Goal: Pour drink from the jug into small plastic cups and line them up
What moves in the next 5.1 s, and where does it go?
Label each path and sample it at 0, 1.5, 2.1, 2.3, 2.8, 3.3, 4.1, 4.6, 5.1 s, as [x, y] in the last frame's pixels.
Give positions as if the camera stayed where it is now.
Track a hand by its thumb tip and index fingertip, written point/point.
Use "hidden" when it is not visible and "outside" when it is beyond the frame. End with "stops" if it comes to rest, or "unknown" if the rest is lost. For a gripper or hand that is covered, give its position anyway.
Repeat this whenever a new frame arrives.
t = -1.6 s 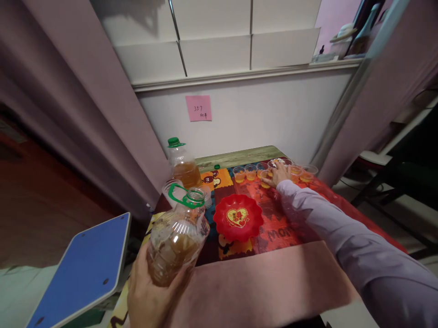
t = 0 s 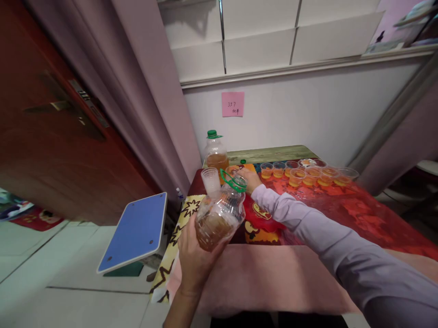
open plastic jug with green handle: [219, 215] [222, 211] [224, 210] [227, 209] [234, 211] [235, 211] [237, 212] stops
small clear plastic cup: [233, 174] [265, 201] stops
left hand: [225, 236]/[195, 213] [227, 231]/[200, 208] [228, 229]/[202, 205] [230, 226]/[208, 201] [227, 230]/[212, 201] [229, 228]/[216, 200] [231, 229]/[218, 200] stops
right hand: [234, 178]/[232, 178] [265, 206]/[272, 189] [235, 238]/[225, 218] [238, 236]/[226, 219] [236, 236]/[225, 225] [237, 234]/[224, 226] stops

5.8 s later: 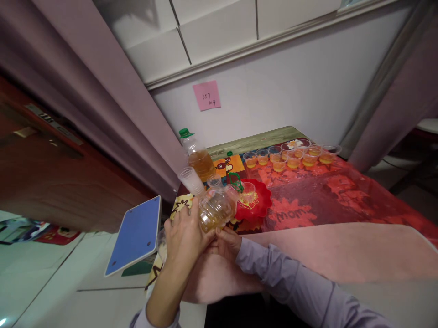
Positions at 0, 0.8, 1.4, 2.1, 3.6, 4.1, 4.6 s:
open plastic jug with green handle: [216, 210] [217, 208] [217, 208] [217, 208] [218, 207] [216, 205] [195, 212]
left hand: [210, 227]/[197, 200] [210, 226]/[197, 200] [211, 226]/[198, 199] [210, 225]/[198, 199] [210, 225]/[198, 199] [212, 224]/[196, 198] [201, 231]/[173, 212]
right hand: [215, 231]/[204, 228] [216, 229]/[204, 227] [216, 229]/[204, 228] [215, 229]/[205, 228] [215, 229]/[206, 227] [215, 228]/[209, 221] [208, 248]/[206, 220]

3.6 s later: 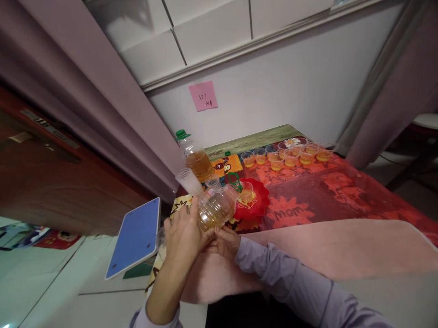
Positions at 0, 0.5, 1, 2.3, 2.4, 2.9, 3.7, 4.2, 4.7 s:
open plastic jug with green handle: [216, 208] [214, 206] [193, 213] [187, 220] stops
small clear plastic cup: [246, 192] [246, 192] [246, 192] [244, 187] [244, 180] [262, 164] stops
left hand: [208, 225]/[196, 200] [210, 224]/[194, 199] [199, 232]/[171, 214] [197, 235]/[166, 220] [197, 236]/[165, 221] [196, 235]/[165, 222] [197, 237]/[166, 223] stops
right hand: [214, 229]/[204, 228] [213, 229]/[208, 221] [207, 248]/[205, 220] [241, 190]/[248, 179] [242, 182]/[250, 173] [257, 164]/[266, 157] [220, 182]/[217, 179] [210, 184]/[207, 183] unknown

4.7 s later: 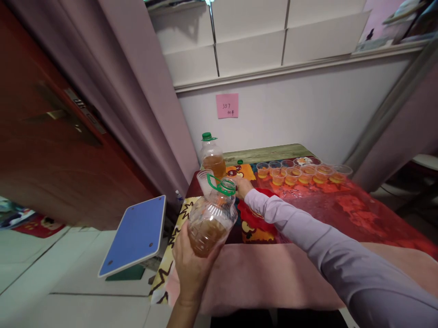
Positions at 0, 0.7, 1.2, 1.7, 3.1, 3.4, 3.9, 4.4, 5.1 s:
open plastic jug with green handle: [211, 220] [212, 218] [216, 216] [220, 211] [232, 215] [233, 214] stops
small clear plastic cup: [238, 185] [248, 184] [260, 201] stops
left hand: [220, 239]/[186, 220] [222, 239]/[188, 219] [224, 234]/[192, 215] [224, 231]/[197, 209] [225, 231]/[213, 204] [228, 230]/[215, 202] stops

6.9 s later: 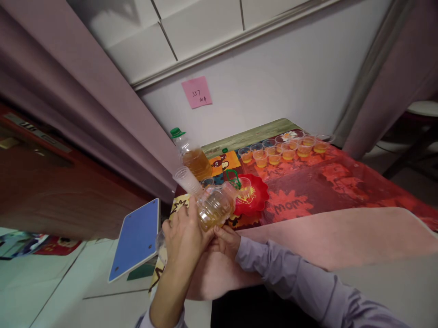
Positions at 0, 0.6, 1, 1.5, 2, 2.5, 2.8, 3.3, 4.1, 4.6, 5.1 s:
open plastic jug with green handle: [215, 206] [215, 206] [215, 207] [214, 207] [215, 206] [214, 206] [214, 206] [197, 200] [175, 217] stops
left hand: [209, 224]/[193, 198] [210, 224]/[192, 198] [211, 225]/[192, 198] [211, 225]/[191, 198] [211, 225]/[192, 198] [210, 226]/[192, 198] [210, 224]/[192, 198] [202, 221]/[177, 204] [214, 250]/[200, 243] [259, 263]/[251, 264] [342, 319]/[346, 311]
right hand: [214, 227]/[202, 235] [214, 227]/[203, 234] [214, 227]/[202, 233] [213, 227]/[202, 231] [213, 228]/[202, 233] [213, 228]/[202, 232] [213, 228]/[202, 231] [215, 227]/[209, 218] [225, 193]/[223, 202] [228, 181]/[229, 190] [214, 196]/[217, 198]

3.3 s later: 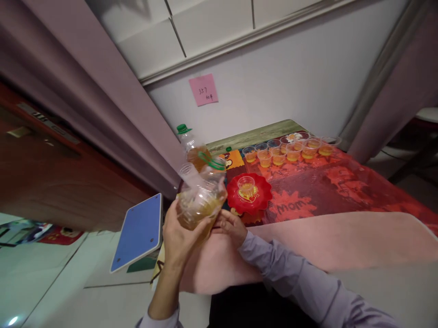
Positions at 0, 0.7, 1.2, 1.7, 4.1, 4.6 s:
open plastic jug with green handle: [201, 196] [179, 211] [179, 211] [179, 211] hidden [182, 211]
small clear plastic cup: [212, 181] [212, 181] [212, 181] [212, 181] [213, 184] [221, 170]
left hand: [205, 216]/[181, 198] [217, 245]/[203, 238] [263, 258]/[255, 259] [345, 315]/[349, 308] unknown
right hand: [218, 223]/[212, 215] [229, 190]/[226, 199] [233, 178]/[233, 187] [218, 192]/[221, 194] [210, 189]/[213, 171] [218, 170]/[222, 161]

